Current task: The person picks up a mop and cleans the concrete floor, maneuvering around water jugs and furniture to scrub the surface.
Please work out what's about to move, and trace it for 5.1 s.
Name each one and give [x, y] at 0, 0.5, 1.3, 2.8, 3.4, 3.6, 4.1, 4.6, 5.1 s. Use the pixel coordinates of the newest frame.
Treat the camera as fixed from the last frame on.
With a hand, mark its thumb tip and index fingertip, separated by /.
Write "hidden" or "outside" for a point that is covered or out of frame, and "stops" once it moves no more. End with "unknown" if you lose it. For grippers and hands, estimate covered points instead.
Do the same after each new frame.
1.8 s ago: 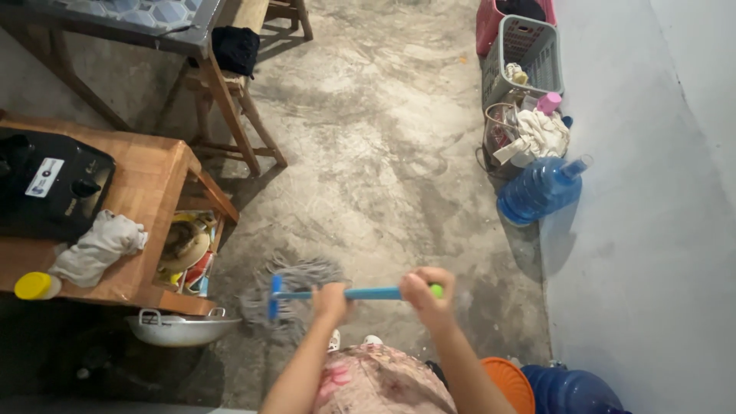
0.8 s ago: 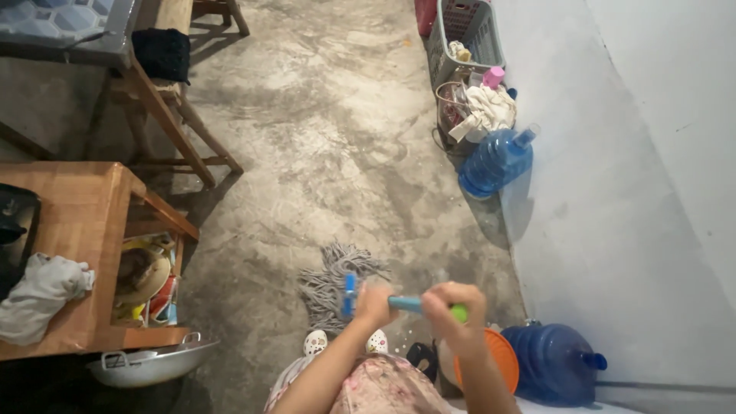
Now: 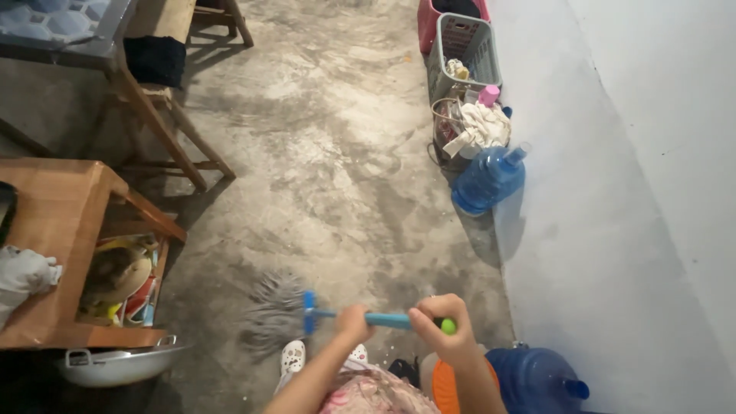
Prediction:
string mop with blue handle: [327, 314] [382, 312] [397, 308] [378, 303] [318, 321] [362, 310] [350, 315] [348, 309] [472, 291]
left hand: [372, 324]/[370, 320] [416, 320]/[415, 316] [411, 326]/[410, 321] [396, 327]/[392, 323] [362, 327]/[359, 323] [398, 327]/[394, 322] [392, 322]/[390, 318] [386, 328]/[382, 323] [482, 325]/[477, 316]
right hand: [415, 309]/[435, 330] [461, 303]/[471, 321] [412, 337]/[433, 349] [411, 323]/[416, 329] [433, 310]/[442, 334] [420, 329]/[432, 343] [451, 292]/[452, 318] [447, 312]/[454, 333] [509, 310]/[519, 322]

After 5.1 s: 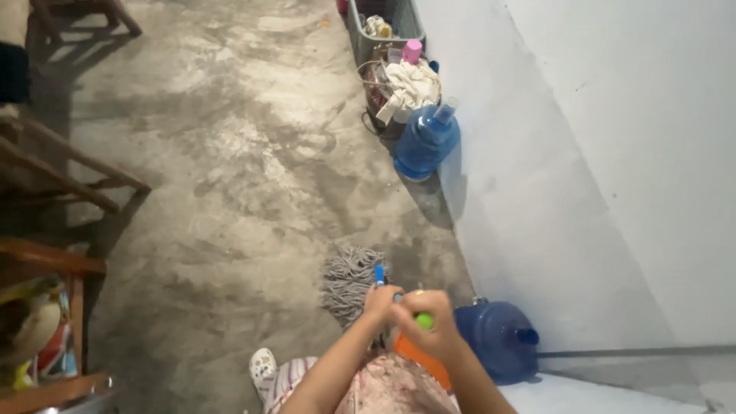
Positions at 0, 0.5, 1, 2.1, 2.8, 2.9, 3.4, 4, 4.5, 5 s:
string mop with blue handle: [381, 282] [366, 304] [409, 291] [415, 277] [371, 291] [359, 293] [428, 272] [384, 298] [428, 279] [431, 283]
left hand: [409, 308]/[405, 298] [414, 300]/[402, 298] [447, 306]/[442, 302] [449, 293]/[440, 291] [410, 288]/[403, 291] [397, 291]/[393, 293] [459, 293]/[449, 293] [428, 302]/[419, 301] [460, 297]/[451, 300] [462, 309]/[451, 310]
right hand: [394, 309]/[407, 320] [505, 253]/[517, 278] [522, 280]/[536, 295] [550, 262]/[570, 281] [508, 249]/[519, 271] [492, 258]/[509, 276] [487, 303]/[510, 308] [531, 255]/[544, 281] [524, 288]/[545, 304] [584, 291]/[601, 310]

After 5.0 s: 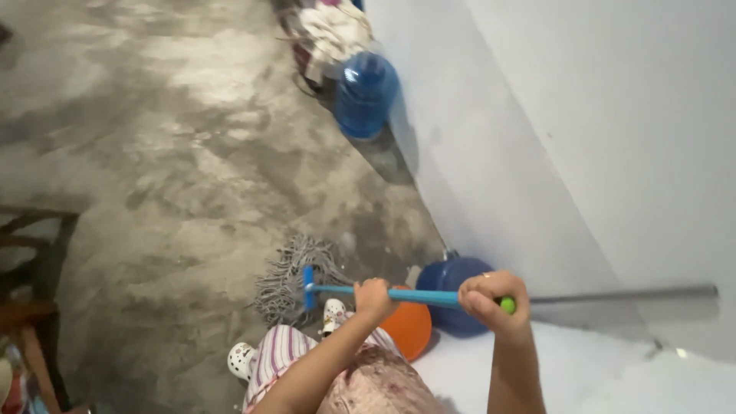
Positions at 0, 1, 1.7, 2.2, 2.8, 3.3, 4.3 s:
string mop with blue handle: [340, 290] [391, 228] [431, 197] [397, 204] [410, 182] [363, 162] [448, 131]
left hand: [398, 295]/[389, 296] [432, 279]/[427, 273] [445, 252]/[438, 247] [439, 261]/[430, 260] [438, 235]/[435, 232] [418, 218]/[416, 216] [468, 156]/[459, 158]
right hand: [474, 297]/[496, 316] [535, 250]/[530, 266] [493, 236]/[483, 267] [555, 210]/[537, 247] [523, 204]/[499, 230] [599, 173]/[585, 203] [554, 93]/[573, 101]

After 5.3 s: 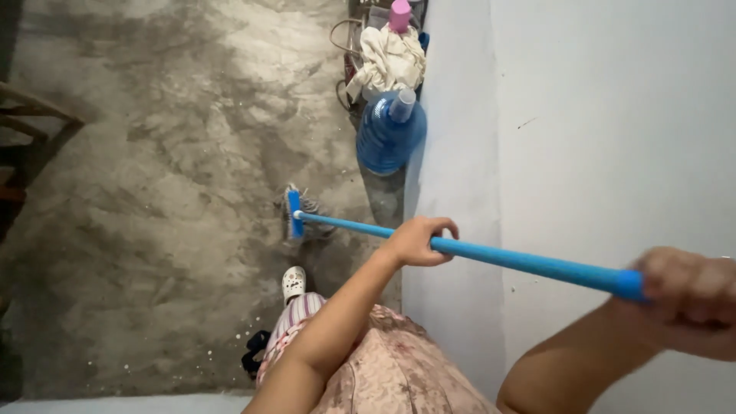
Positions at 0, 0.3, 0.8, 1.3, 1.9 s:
string mop with blue handle: [362, 228] [372, 231] [388, 244] [391, 252] [380, 251]
left hand: [450, 253]/[452, 239] [462, 246]/[455, 244] [433, 263]/[425, 266] [444, 271]/[435, 274] [424, 272]/[420, 272]
right hand: outside/[717, 315] [712, 281]/[685, 299] [468, 285]/[497, 310] [532, 274]/[535, 308] [479, 290]/[508, 316]

